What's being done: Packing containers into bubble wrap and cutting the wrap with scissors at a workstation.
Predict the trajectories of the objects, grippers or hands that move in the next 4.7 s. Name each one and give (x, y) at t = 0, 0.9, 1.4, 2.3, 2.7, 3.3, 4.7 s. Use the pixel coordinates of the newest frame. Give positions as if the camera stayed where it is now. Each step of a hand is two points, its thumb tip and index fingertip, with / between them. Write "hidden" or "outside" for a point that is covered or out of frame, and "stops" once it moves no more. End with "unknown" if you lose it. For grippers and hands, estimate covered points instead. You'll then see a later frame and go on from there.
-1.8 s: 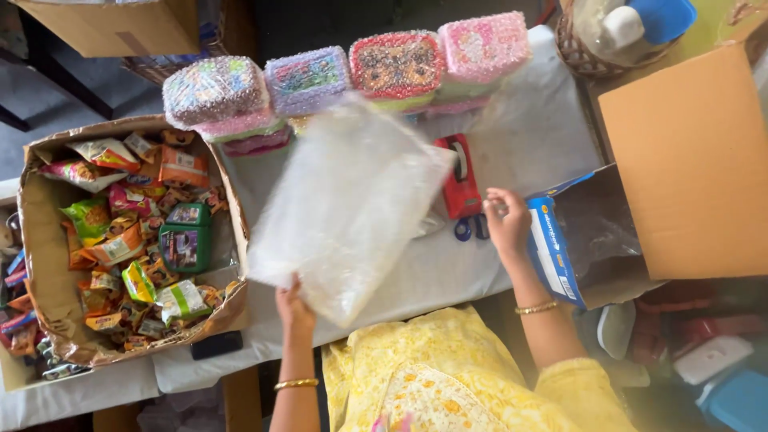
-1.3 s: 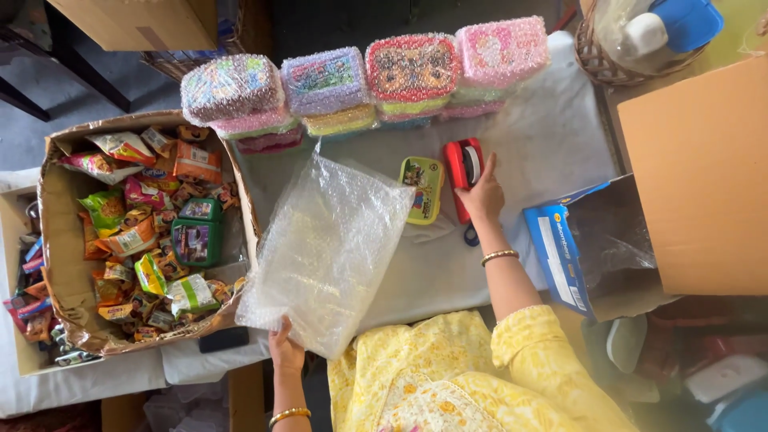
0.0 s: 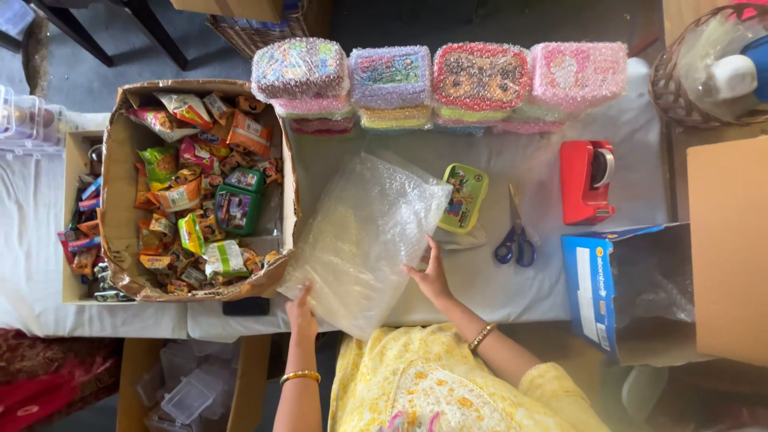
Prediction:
clear bubble wrap sheet: (366, 240) (381, 224) (377, 224) (371, 224) (384, 201) (384, 201) (370, 217)
blue printed cardboard box: (630, 294) (630, 294) (636, 285) (550, 224) (191, 184) (211, 179) (190, 189)
left hand: (310, 281)/(305, 281) (334, 271)/(308, 262) (333, 274)/(308, 267) (330, 268)/(302, 262) (343, 268)/(323, 257) (345, 272)/(325, 261) (335, 272)/(309, 275)
right hand: (401, 265)/(426, 233) (545, 262)/(559, 247) (607, 293)/(622, 292) (538, 345)/(525, 324) (280, 245)/(281, 247) (281, 204)/(277, 206) (575, 173)/(627, 155)

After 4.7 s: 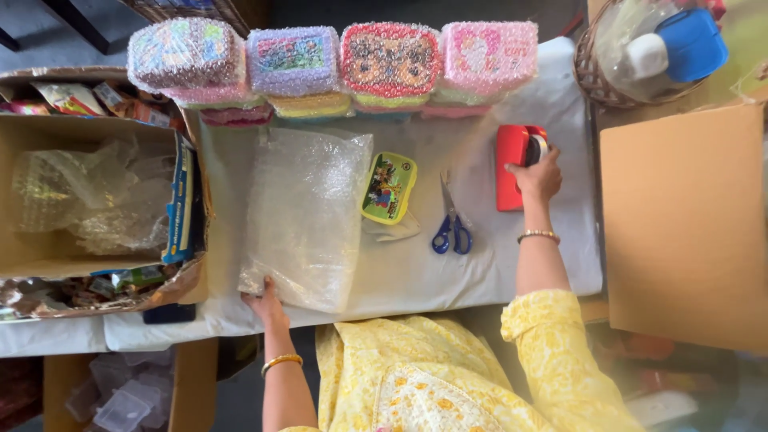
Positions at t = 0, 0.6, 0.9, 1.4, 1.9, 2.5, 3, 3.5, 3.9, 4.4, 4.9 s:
clear bubble wrap sheet: (307, 216) (307, 224) (307, 222) (303, 217) (304, 219) (316, 216) (335, 208) (379, 221) (379, 223) (381, 223) (355, 228)
red tape dispenser: (520, 166) (572, 185) (573, 194) stops
lime green cartoon lunch box: (389, 188) (389, 188) (384, 193) (496, 184) (524, 187) stops
blue-handled scissors: (450, 218) (450, 218) (450, 218) (450, 218) (434, 227) (519, 271) stops
small pale grey cloth: (394, 229) (394, 229) (394, 229) (394, 229) (394, 229) (383, 231) (508, 243) stops
left hand: (269, 277)/(242, 281) (273, 285)/(245, 291) (271, 281)/(245, 283) (268, 281)/(240, 277) (269, 281)/(243, 277) (273, 274)/(240, 265) (351, 284)/(326, 252) (303, 261)/(300, 256) (300, 267)/(270, 249) (303, 250)/(274, 219) (272, 220)/(256, 197)
right hand: (507, 164)/(554, 145) (534, 166)/(583, 153) (383, 200)/(406, 196) (502, 197)/(507, 200) (426, 231)/(443, 210) (382, 249)/(376, 226) (362, 276)/(377, 232) (458, 251)/(462, 251) (464, 252)/(463, 238) (425, 220)/(430, 191) (405, 246)/(395, 214)

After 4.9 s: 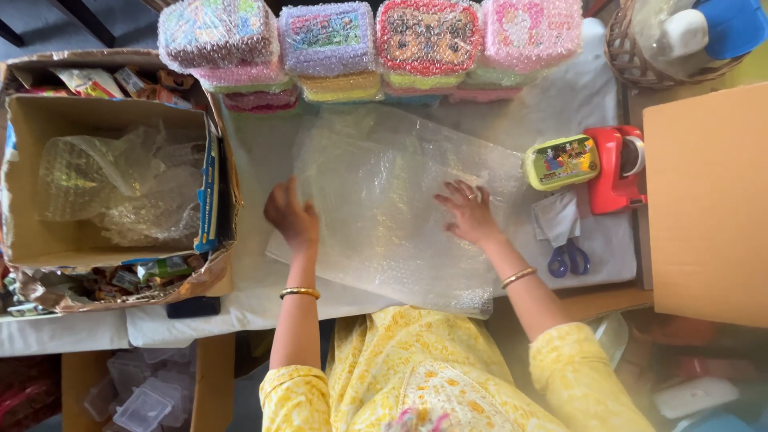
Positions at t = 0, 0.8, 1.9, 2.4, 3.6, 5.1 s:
blue-handled scissors: (566, 247) (566, 247) (566, 247) (566, 247) (580, 255) (457, 128)
small pale grey cloth: (557, 217) (557, 217) (557, 217) (557, 217) (568, 203) (574, 223)
left hand: (311, 205)/(296, 181) (377, 196)/(392, 147) (359, 256)/(327, 228) (393, 227)/(385, 202) (442, 326)/(456, 290) (341, 203)/(321, 195)
right hand: (446, 226)/(436, 193) (483, 256)/(485, 218) (476, 189)/(492, 155) (401, 277)/(400, 238) (568, 260)/(567, 263) (434, 146)/(454, 135)

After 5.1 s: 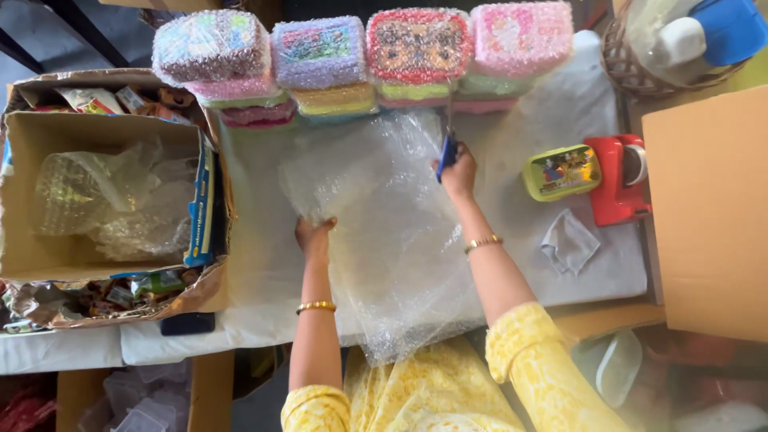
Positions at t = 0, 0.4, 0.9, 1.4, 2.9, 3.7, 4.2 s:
clear bubble wrap sheet: (384, 228) (387, 185) (392, 188) (396, 190) (407, 193) stops
blue-handled scissors: (449, 146) (503, 142) (468, 224) (482, 317) (494, 325) (504, 330) (503, 330)
left hand: (336, 219)/(316, 210) (322, 185)/(304, 171) (422, 258)/(422, 243) (432, 282)/(435, 277) (463, 311)/(469, 282) (476, 288)/(474, 286) (476, 289)/(474, 288)
right hand: (429, 164)/(448, 153) (479, 140)/(506, 135) (449, 254)/(458, 247) (488, 350)/(474, 338) (497, 335)/(475, 344) (512, 345)/(478, 351) (508, 343)/(477, 354)

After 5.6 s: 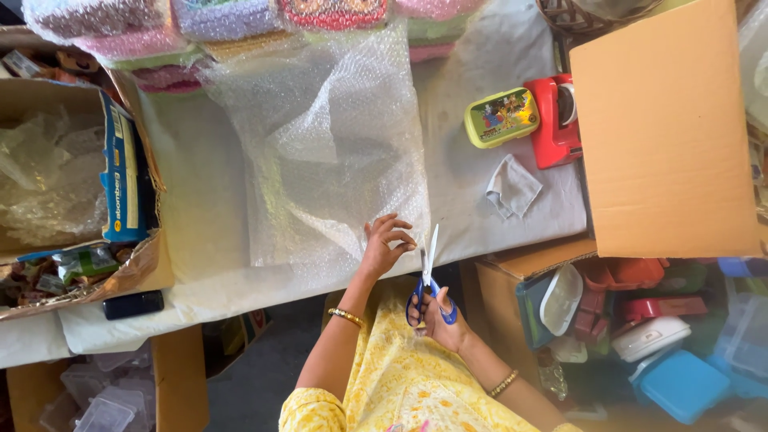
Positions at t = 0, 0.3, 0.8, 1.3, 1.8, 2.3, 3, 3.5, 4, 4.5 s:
blue-handled scissors: (427, 280) (426, 280) (430, 287) (431, 284) (426, 276) (427, 273) (424, 268) (425, 270) (428, 260) (427, 262)
right hand: (448, 287)/(417, 303) (448, 287)/(416, 303) (454, 292)/(421, 310) (458, 291)/(422, 308) (443, 284)/(418, 303) (448, 278)/(421, 298) (446, 273)/(417, 296) (446, 272)/(417, 296) (443, 263)/(420, 285) (436, 267)/(421, 285)

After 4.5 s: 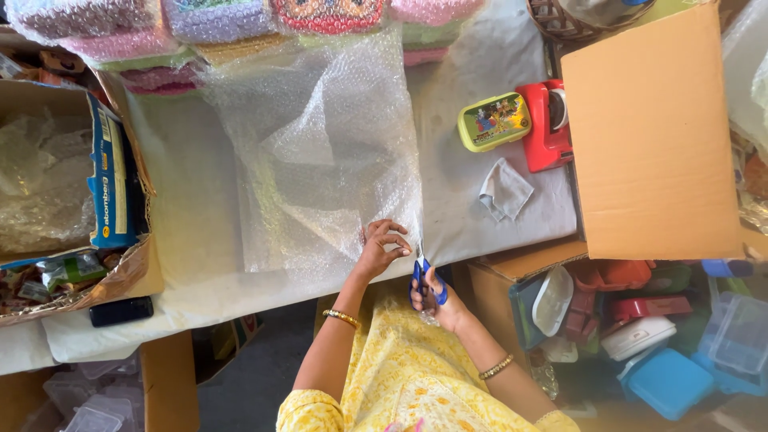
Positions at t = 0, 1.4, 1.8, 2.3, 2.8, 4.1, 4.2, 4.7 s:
blue-handled scissors: (422, 263) (427, 262) (427, 252) (427, 247) (427, 251) (423, 241) (421, 242) (427, 245)
left hand: (410, 255)/(407, 250) (405, 246)/(403, 243) (410, 255)/(409, 252) (410, 260)/(409, 255) (406, 248)/(405, 245) (405, 253)/(405, 247) (400, 243)/(401, 243) (406, 252)/(402, 235)
right hand: (431, 268)/(417, 286) (443, 261)/(420, 286) (436, 250)/(419, 275) (432, 250)/(419, 270) (433, 256)/(422, 278) (427, 243)/(417, 262) (427, 247)/(417, 267) (432, 253)/(418, 270)

